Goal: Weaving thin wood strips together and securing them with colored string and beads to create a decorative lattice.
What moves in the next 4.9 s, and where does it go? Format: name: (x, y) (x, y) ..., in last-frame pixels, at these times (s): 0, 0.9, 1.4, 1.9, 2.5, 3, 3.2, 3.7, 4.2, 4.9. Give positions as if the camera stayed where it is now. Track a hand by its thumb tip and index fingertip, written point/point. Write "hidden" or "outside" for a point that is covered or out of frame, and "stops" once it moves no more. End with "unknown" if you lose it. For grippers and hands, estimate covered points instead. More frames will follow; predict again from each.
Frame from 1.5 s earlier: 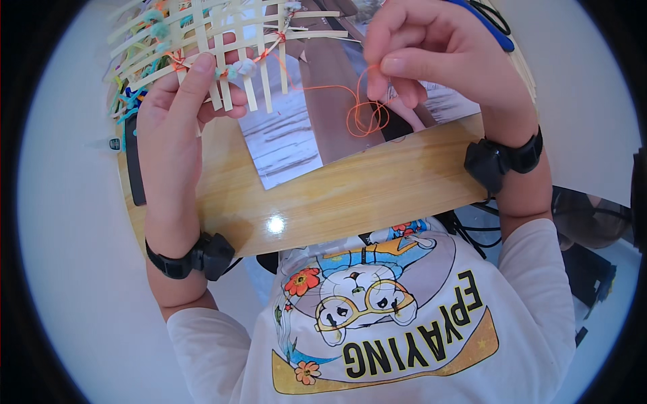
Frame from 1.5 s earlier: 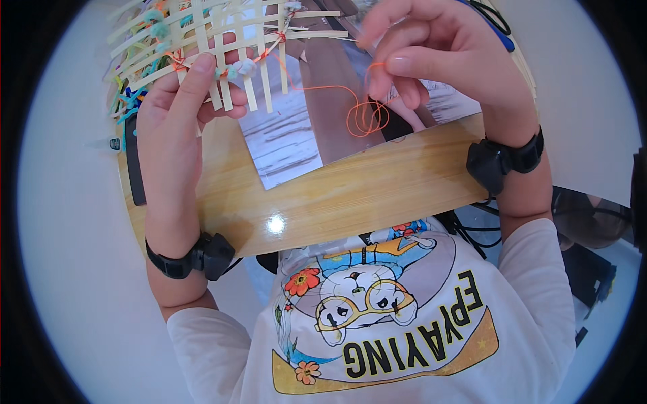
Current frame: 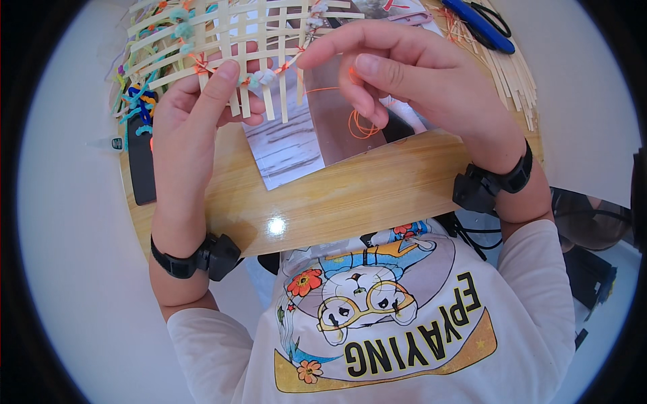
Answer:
woven wood strip lattice: (251, 30) (252, 31) (258, 35) (259, 27) (256, 25) (267, 25) (266, 27) (268, 31) (273, 33) (266, 29)
orange string: (356, 113) (373, 122) (352, 128) (373, 62) (371, 94) (352, 106) (351, 108) stops
left hand: (228, 64)/(247, 65) (229, 63)/(247, 64) (237, 66)/(252, 66) (238, 73)/(252, 80) (233, 69)/(252, 68) (249, 67)/(267, 72) (250, 64)/(265, 69) (249, 67)/(267, 72) (251, 65)/(269, 71) (240, 65)/(261, 67)
right hand: (353, 61)/(307, 70) (345, 86)/(297, 68) (347, 99)/(320, 83) (456, 292)/(322, 236) (500, 383)/(440, 393) (340, 74)/(338, 61) (328, 53)/(328, 41) (325, 54)/(328, 43) (326, 53)/(329, 42) (318, 73)/(325, 65)

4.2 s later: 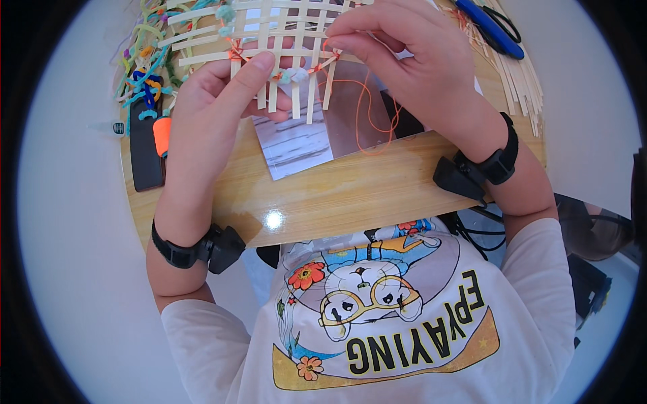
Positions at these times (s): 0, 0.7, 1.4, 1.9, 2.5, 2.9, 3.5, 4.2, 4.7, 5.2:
orange string: (369, 106) (367, 106) (372, 107) (371, 107) (371, 118) (378, 101) (374, 93) (372, 102) (372, 104) (383, 95)
left hand: (265, 53)/(282, 60) (254, 52)/(274, 56) (263, 54)/(282, 63) (260, 49)/(285, 64) (253, 49)/(277, 59) (251, 47)/(274, 57) (251, 49)/(272, 55) (255, 50)/(275, 60) (260, 50)/(279, 57) (263, 53)/(279, 64)
right hand: (343, 46)/(347, 35) (335, 64)/(342, 57) (342, 41)/(349, 31) (343, 47)/(347, 37) (331, 73)/(335, 53) (381, 10)/outside (389, 2)/outside (353, 58)/(339, 54) (354, 71)/(340, 59) (374, 3)/(343, 14)

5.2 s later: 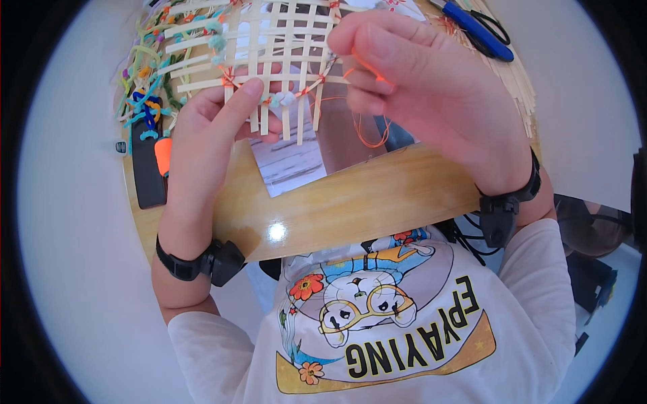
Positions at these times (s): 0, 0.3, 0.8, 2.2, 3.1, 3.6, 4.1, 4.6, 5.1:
woven wood strip lattice: (278, 42) (278, 59) (311, 50) (291, 54) (310, 45) (316, 52) (286, 16) (306, 22) (268, 35)
orange string: (362, 119) (347, 117) (378, 124) (352, 115) (354, 118) (360, 114) (359, 91) stops
left hand: (252, 78)/(270, 87) (251, 78)/(259, 93) (302, 104)/(299, 81) (237, 73)/(226, 82) (242, 70)/(236, 62) (251, 75)/(243, 70) (202, 62)/(207, 54) (222, 66)/(233, 50) (243, 68)/(259, 75)
right hand: (346, 29)/(320, 41) (353, 28)/(323, 44) (353, 79)/(330, 80) (339, 89)/(332, 82) (336, 90)/(333, 86) (356, 56)/(349, 62) (389, 19)/(373, 16) (376, 35)/(354, 29) (368, 44)/(349, 37)

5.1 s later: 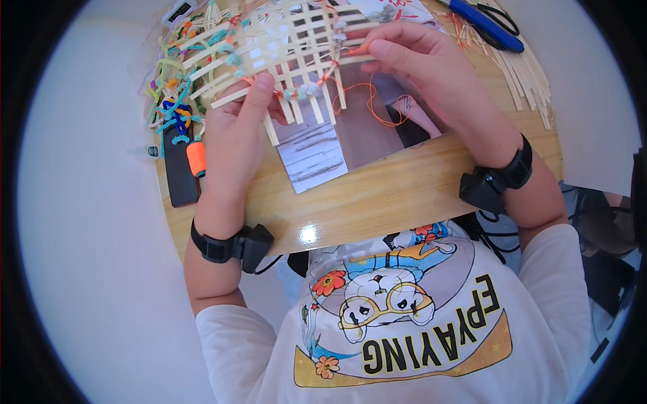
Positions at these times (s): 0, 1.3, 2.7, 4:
woven wood strip lattice: (285, 45) (246, 35) (291, 47) (301, 56)
orange string: (370, 93) (345, 122) (362, 110) (366, 113)
left hand: (266, 76)/(280, 81) (219, 74)/(244, 64) (267, 85)/(285, 88) (282, 90)/(295, 92)
right hand: (375, 48)/(359, 43) (352, 110)/(345, 114) (365, 82)/(357, 81) (357, 79)/(354, 69)

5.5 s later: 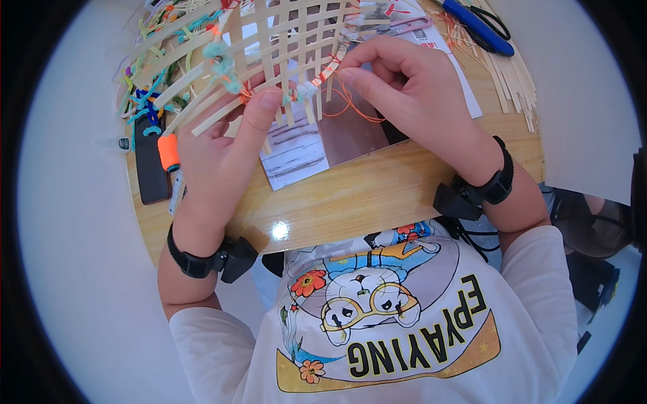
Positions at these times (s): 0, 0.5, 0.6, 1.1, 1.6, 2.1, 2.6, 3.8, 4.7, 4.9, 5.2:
woven wood strip lattice: (286, 38) (295, 45) (317, 60) (389, 110) (390, 116) (385, 120) (385, 115) (384, 88) (210, 25) (210, 24) (229, 30)
orange string: (347, 101) (344, 100) (344, 100) (319, 90) (320, 102) (304, 106) (315, 102) (281, 76) (330, 98) (322, 90) (324, 91)
left hand: (272, 96)/(268, 77) (288, 114)/(274, 84) (296, 128)/(285, 84) (297, 106)/(298, 80) (297, 113)/(304, 98) (278, 108)/(282, 98) (300, 113)/(291, 95) (206, 68)/(186, 35) (236, 70)/(247, 70) (229, 72)/(246, 69) (243, 82)/(254, 74)
right hand: (350, 79)/(349, 73) (340, 77)/(339, 79) (339, 79)/(335, 83) (305, 107)/(299, 90) (332, 124)/(325, 106) (340, 135)/(334, 115) (339, 124)/(334, 102) (359, 80)/(346, 75) (364, 49)/(351, 43) (370, 47)/(356, 37) (331, 65)/(311, 46)

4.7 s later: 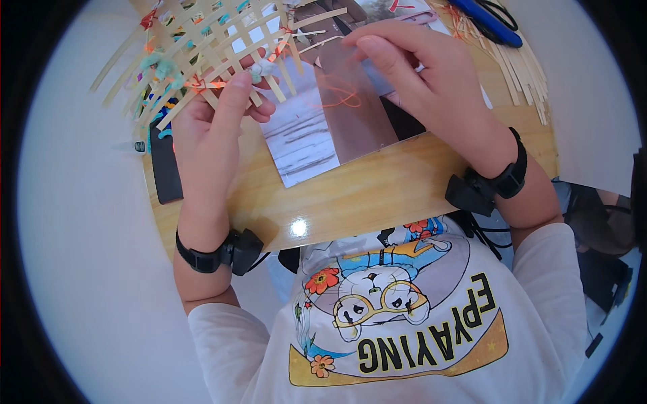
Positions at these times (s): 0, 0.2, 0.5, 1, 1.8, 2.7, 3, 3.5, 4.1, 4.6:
woven wood strip lattice: (214, 30) (214, 30) (234, 34) (234, 39) (254, 37) (216, 33) (214, 29) (188, 32) (184, 33) (172, 35)
orange string: (339, 96) (331, 89) (333, 88) (335, 100) (338, 105) (332, 104) (336, 96) (313, 92) (355, 77) (352, 62)
left hand: (244, 72)/(255, 71) (236, 75)/(253, 70) (251, 85)/(262, 76) (249, 94)/(259, 81) (245, 87)/(266, 73) (234, 94)/(240, 76) (237, 83)/(245, 72) (211, 83)/(221, 68) (209, 81)/(220, 63) (198, 84)/(211, 67)
right hand: (369, 46)/(357, 40) (376, 43)/(362, 34) (338, 62)/(317, 44) (316, 80)/(298, 63) (319, 68)/(301, 54) (314, 66)/(302, 68) (322, 41)/(311, 48) (332, 87)/(314, 63) (367, 40)/(348, 52) (397, 62)/(392, 70)

